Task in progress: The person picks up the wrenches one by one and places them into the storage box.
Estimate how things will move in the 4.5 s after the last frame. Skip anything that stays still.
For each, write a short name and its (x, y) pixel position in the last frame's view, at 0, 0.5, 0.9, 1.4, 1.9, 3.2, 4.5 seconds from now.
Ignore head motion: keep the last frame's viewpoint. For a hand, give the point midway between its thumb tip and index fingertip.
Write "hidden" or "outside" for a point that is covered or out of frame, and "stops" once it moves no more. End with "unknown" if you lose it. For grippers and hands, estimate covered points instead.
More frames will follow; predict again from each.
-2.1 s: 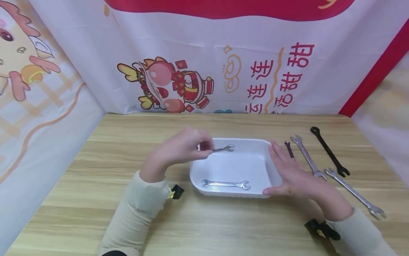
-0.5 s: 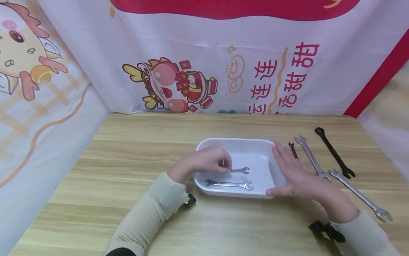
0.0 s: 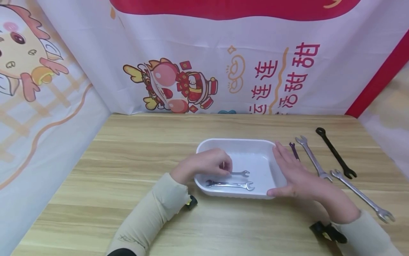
left hand: (227, 175) (226, 176) (224, 176) (225, 175) (228, 170) (213, 159) unknown

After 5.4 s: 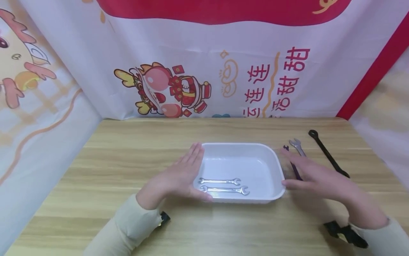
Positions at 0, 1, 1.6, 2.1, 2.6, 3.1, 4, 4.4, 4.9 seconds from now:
large silver open-end wrench: (356, 197) (356, 197) (356, 197) (355, 196) (355, 195) (354, 191) (355, 179) (345, 175) (319, 165)
right hand: (276, 166) (326, 177) (336, 185) unknown

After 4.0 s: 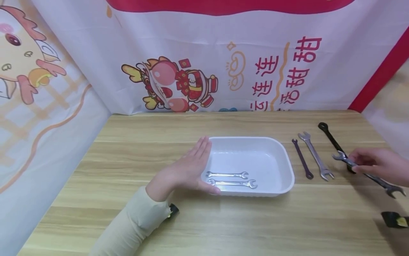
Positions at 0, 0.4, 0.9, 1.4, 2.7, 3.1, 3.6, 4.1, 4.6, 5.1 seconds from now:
large silver open-end wrench: (368, 174) (357, 169) (330, 159) (301, 152) (257, 158) (256, 161) (256, 163) (255, 166) (253, 168) (253, 169)
right hand: (344, 166) (331, 161) (310, 156) (285, 152) (241, 158) (240, 160) (239, 164) (239, 167) (238, 168) (237, 170)

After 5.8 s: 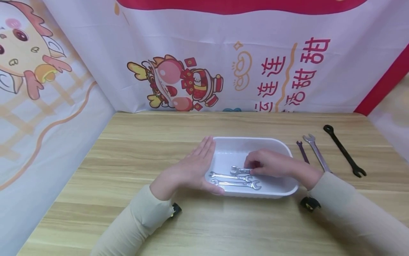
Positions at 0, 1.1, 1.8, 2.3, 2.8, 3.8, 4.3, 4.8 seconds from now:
right hand: (243, 173) (247, 174) (246, 173) (248, 171) (254, 163) (279, 145) (289, 138) (293, 139)

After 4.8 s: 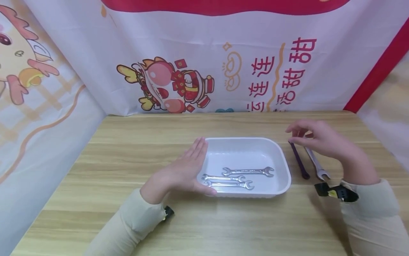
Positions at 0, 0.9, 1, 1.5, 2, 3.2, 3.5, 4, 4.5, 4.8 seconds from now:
right hand: (284, 138) (287, 147) (288, 149) (293, 155) (292, 154) (285, 155) stops

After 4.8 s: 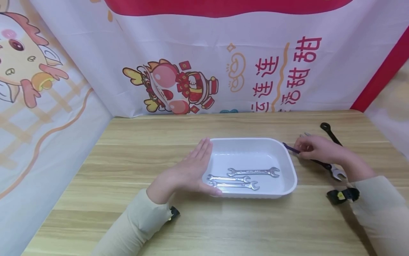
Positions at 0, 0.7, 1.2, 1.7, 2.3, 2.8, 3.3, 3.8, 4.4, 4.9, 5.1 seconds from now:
small dark combination wrench: (306, 156) (309, 151) (309, 148) (305, 147) (298, 148) (290, 149) (278, 150) (265, 152) (256, 159) stops
right hand: (292, 153) (296, 149) (296, 146) (292, 146) (286, 148) (278, 149) (266, 150) (254, 154) (244, 160) stops

